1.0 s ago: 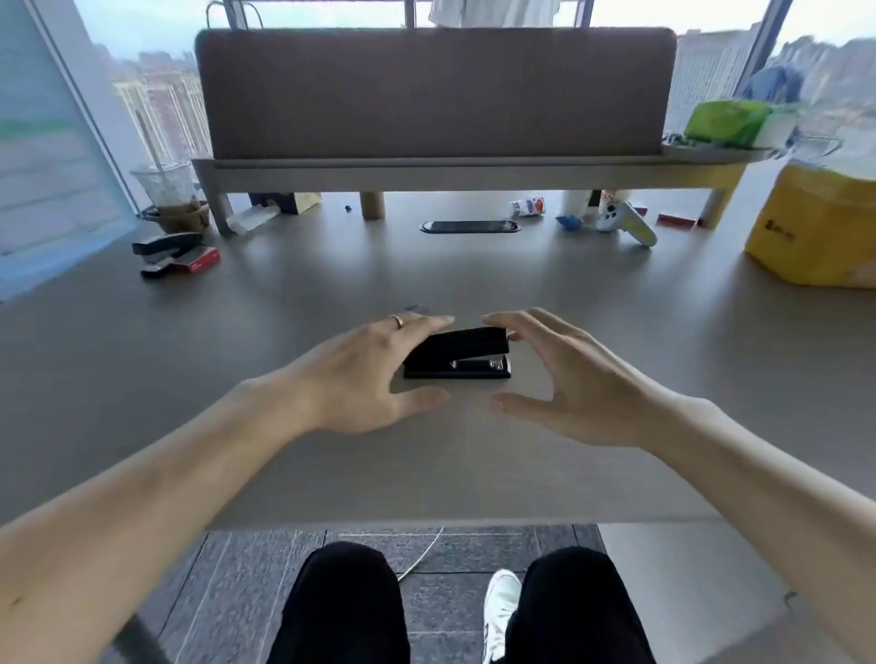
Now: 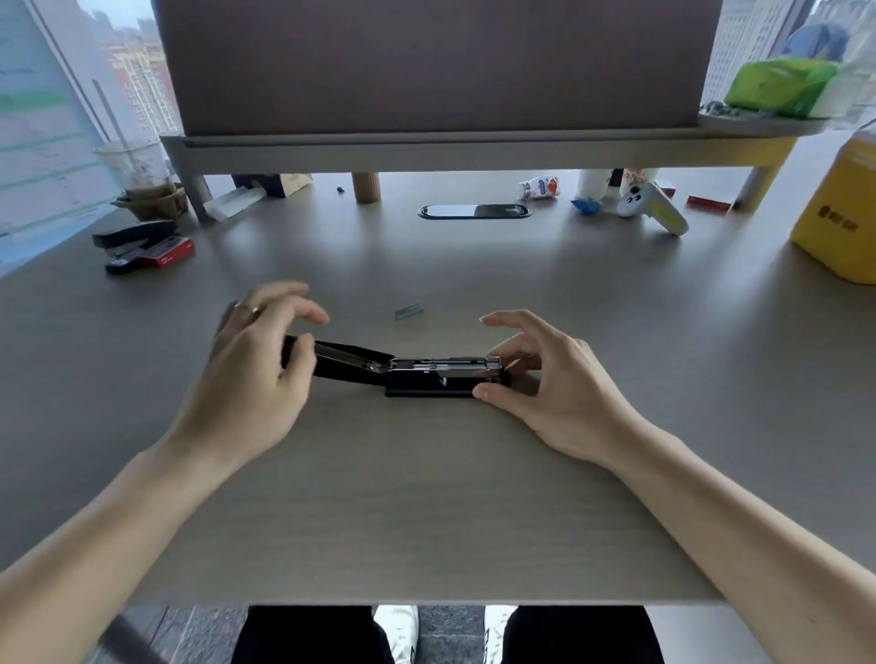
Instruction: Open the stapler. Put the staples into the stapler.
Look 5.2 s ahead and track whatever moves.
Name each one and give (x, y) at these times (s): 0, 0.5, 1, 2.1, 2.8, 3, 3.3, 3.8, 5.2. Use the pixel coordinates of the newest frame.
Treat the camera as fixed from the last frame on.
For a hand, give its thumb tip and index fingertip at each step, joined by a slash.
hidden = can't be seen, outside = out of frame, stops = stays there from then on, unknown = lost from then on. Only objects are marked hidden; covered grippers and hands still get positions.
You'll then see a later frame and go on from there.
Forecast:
strip of silver staples: (408, 312) (408, 312) (408, 312) (447, 323) (450, 323) (451, 330) (460, 336) (462, 354) hidden
left hand: (303, 336)/(326, 330) (388, 385)/(402, 356) (407, 336)/(411, 314) (442, 327)/(449, 303) (442, 332)/(448, 315) (443, 340)/(451, 320) (450, 345)/(461, 334) (451, 355)/(458, 350) (366, 395)/(374, 370)
right hand: (474, 390)/(481, 322) (476, 389)/(481, 330) (476, 385)/(479, 330) (456, 338)/(459, 304) (469, 327)/(467, 327) (472, 335)/(470, 333) (475, 345)/(474, 336) (482, 376)/(486, 364) (482, 372)/(483, 365)

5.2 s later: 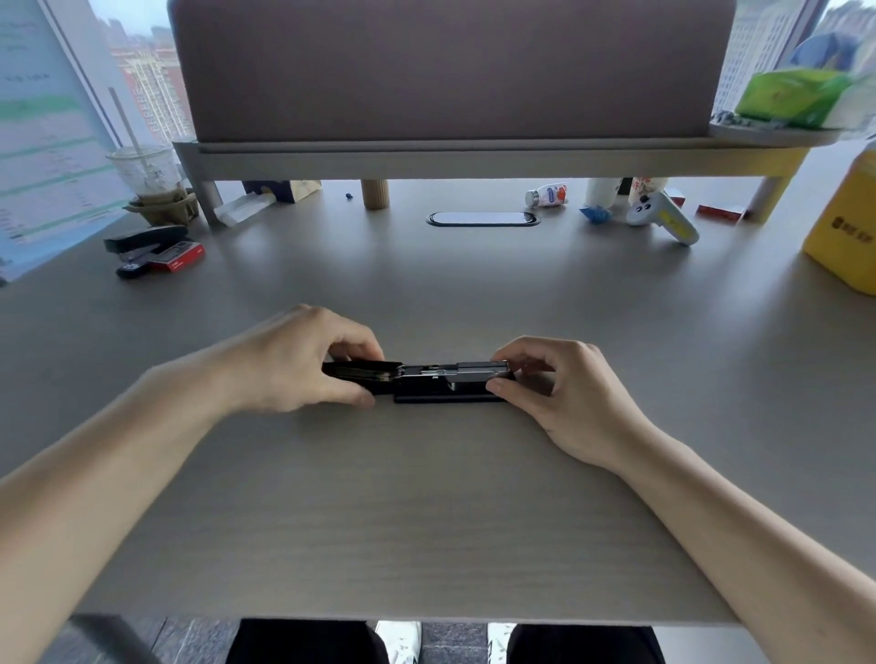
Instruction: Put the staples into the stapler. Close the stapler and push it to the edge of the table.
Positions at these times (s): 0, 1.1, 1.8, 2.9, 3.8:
black stapler: (443, 381) (483, 376) (500, 369) (441, 346) (418, 222)
left hand: (376, 404)/(384, 379) (497, 309)/(452, 364) (497, 309)/(463, 336) (418, 358)/(404, 333) (406, 233)/(394, 221)
right hand: (492, 383)/(494, 375) (491, 385)/(511, 294) (487, 387)/(509, 295) (465, 400)/(470, 322) (458, 352)/(467, 283)

